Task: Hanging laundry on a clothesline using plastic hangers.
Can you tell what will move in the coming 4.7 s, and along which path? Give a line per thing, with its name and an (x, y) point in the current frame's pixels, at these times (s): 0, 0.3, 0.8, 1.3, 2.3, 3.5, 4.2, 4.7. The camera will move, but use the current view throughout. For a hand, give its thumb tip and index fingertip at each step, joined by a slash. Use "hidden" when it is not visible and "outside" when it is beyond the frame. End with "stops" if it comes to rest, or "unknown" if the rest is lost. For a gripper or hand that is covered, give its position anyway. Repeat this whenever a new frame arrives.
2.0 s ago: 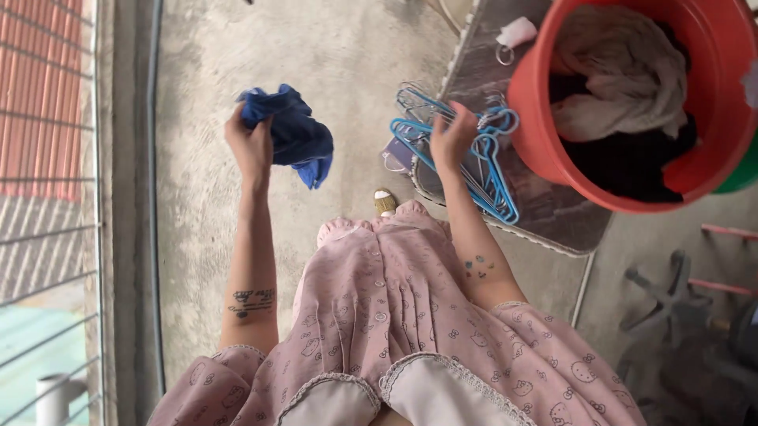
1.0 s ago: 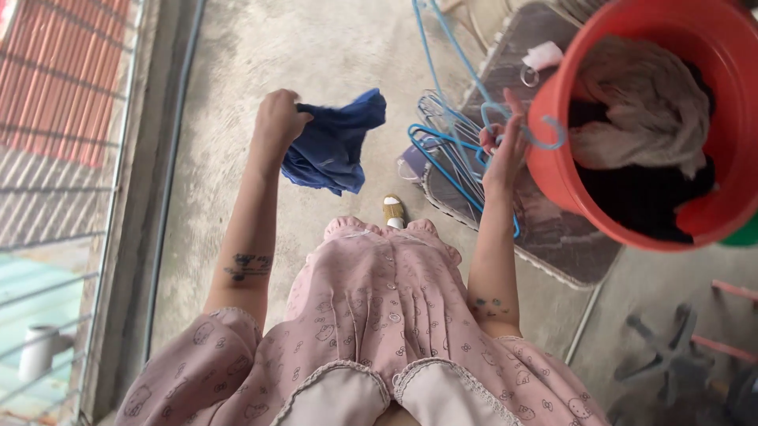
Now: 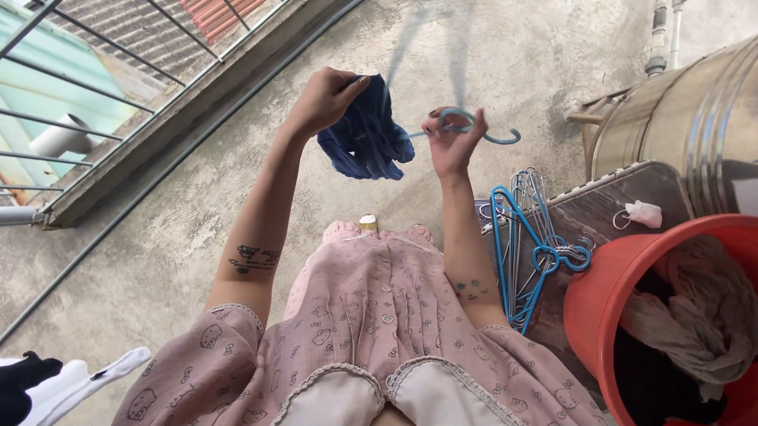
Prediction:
blue T-shirt: (364, 133) (359, 140) (340, 128) (340, 135) (329, 126) (375, 151) (379, 155) (371, 140)
light blue plastic hanger: (441, 112) (427, 121) (408, 124) (384, 117) (371, 124) (384, 124) (372, 118) (338, 96)
left hand: (369, 82)/(341, 99) (370, 82)/(338, 100) (329, 76)/(321, 102) (317, 78)/(322, 100) (275, 80)/(295, 91) (357, 138)/(356, 132) (321, 133)/(317, 129) (288, 112)/(288, 107)
right hand: (483, 110)/(440, 117) (465, 123)/(422, 131) (442, 119)/(415, 135) (419, 112)/(387, 135) (404, 114)/(384, 122) (376, 99)/(385, 122) (452, 121)/(455, 147) (476, 115)/(474, 124)

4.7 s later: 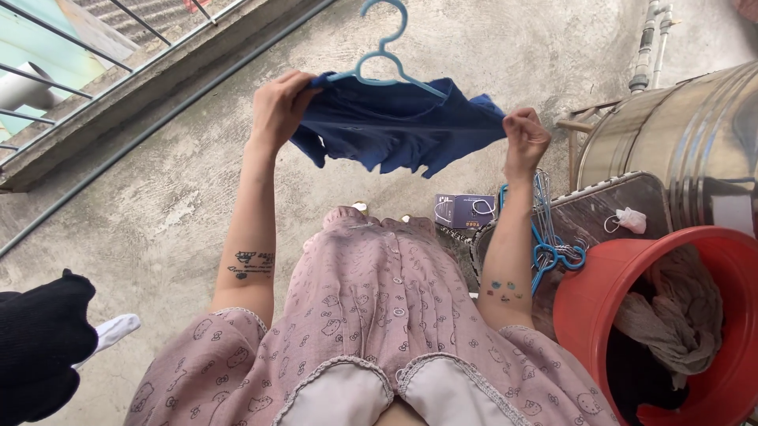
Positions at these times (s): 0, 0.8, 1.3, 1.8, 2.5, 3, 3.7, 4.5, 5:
blue T-shirt: (397, 127) (383, 114) (447, 97) outside outside outside outside (546, 26) outside
light blue plastic hanger: (379, 78) (392, 79) (485, 8) outside hidden hidden hidden hidden hidden
left hand: (321, 88)/(321, 83) (333, 87)/(337, 81) outside outside unknown
right hand: (511, 113)/(505, 122) (463, 89)/(455, 76) (569, 78)/(569, 75) outside unknown

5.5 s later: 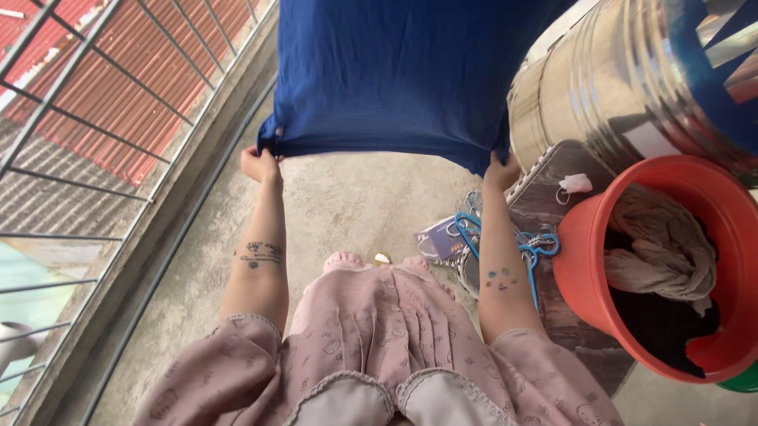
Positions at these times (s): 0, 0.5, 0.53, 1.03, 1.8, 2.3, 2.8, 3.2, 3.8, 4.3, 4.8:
blue T-shirt: (397, 65) (388, 72) (389, 70) outside outside outside outside (447, 32) stops
black T-shirt with red print: (657, 325) (657, 325) (657, 325) (657, 325) (657, 325) (657, 325) (657, 325) (657, 325) (657, 325) (659, 307) (658, 230)
left hand: (264, 148)/(259, 143) (279, 155)/(269, 156) (281, 157)/(269, 158) outside outside outside unknown
right hand: (494, 147)/(501, 150) (475, 181)/(482, 176) (478, 183)/(484, 176) (489, 39)/(501, 3) outside outside (511, 54)/(539, 15) (475, 238)/(494, 223) (609, 287)/(632, 280) (673, 309)/(695, 308) (704, 301)/(676, 294)

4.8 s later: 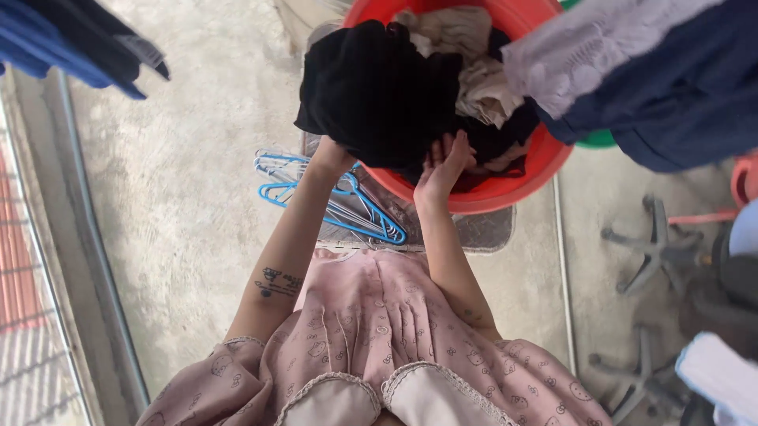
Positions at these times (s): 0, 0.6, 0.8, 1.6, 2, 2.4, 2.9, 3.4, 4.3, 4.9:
black T-shirt with red print: (379, 95) (151, 193) (124, 295) (162, 393) (155, 344) (173, 313) (130, 370) (54, 377) (129, 340) (131, 326)
left hand: (378, 144)/(344, 88) (107, 239)/(112, 204) (16, 387)/(49, 340) (201, 393)/(181, 365) (156, 373)/(151, 371) (163, 340)/(100, 355) (65, 418)/outside unknown
right hand: (464, 131)/(456, 133) (262, 130)/(256, 127) (189, 196)/(210, 194) (151, 337)/(157, 340) (138, 347)/(134, 349) (148, 263)/(142, 263) (123, 266)/(111, 270) (117, 315)/(115, 307) (94, 293)/(95, 299) (178, 243)/(173, 238)

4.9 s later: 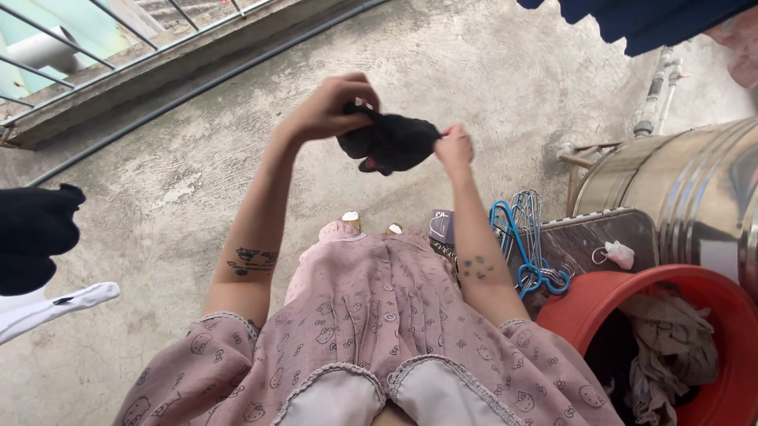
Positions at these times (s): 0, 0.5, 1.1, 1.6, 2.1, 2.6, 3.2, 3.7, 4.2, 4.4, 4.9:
black T-shirt with red print: (391, 140) (378, 141) (425, 31) (387, 131) (429, 86) (394, 140) (452, 153) (460, 161) (459, 168) (458, 157) (421, 161)
bright blue plastic hanger: (519, 270) (519, 270) (519, 270) (519, 270) (519, 270) (519, 270) (519, 270) (581, 299) (720, 304) outside outside
left hand: (368, 123)/(376, 114) (316, 76)/(325, 68) (361, 96)/(351, 92) (349, 64)/(354, 55) (389, 145)/(382, 138) (364, 78)/(365, 83) (432, 140)/(448, 130) (449, 131)/(466, 123) (451, 136)/(468, 124) (459, 144)/(472, 122) (437, 123)/(430, 130)
right hand: (439, 141)/(442, 135) (441, 159)/(450, 149) (477, 102)/(477, 92) (470, 108)/(478, 89) (465, 134)/(467, 131) (473, 109)/(472, 115) (523, 210)/(533, 202) (520, 294)/(526, 294) (561, 281)/(567, 286) (604, 233)/(559, 211) (584, 161)/(546, 138)

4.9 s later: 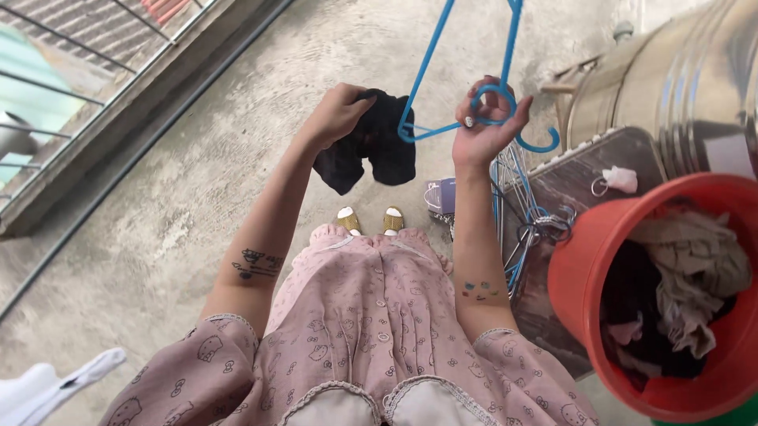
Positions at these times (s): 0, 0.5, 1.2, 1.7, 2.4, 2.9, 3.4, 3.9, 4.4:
black T-shirt with red print: (367, 144) (330, 152) (311, 144) (317, 147) (351, 142) (327, 144) (289, 155) (289, 152) (311, 168)
bright blue plastic hanger: (476, 101) (362, 111) (323, 132) (261, 152) (53, 165) (20, 182) (141, 182) (201, 201) (182, 174)
left hand: (370, 100)/(365, 109) (327, 100)/(337, 106) (271, 82)/(277, 98) (263, 95)/(266, 88) (320, 145)/(300, 112) (273, 98)/(268, 80) (236, 77)/(235, 66) (212, 101)/(219, 80) (274, 137)/(277, 125)
right hand: (530, 97)/(484, 82) (469, 76)/(425, 98) (399, 105)/(372, 109) (412, 105)/(384, 113) (390, 100)/(363, 103) (389, 121)/(378, 121) (352, 161)/(329, 145) (346, 158)/(331, 153) (307, 138)/(329, 145)

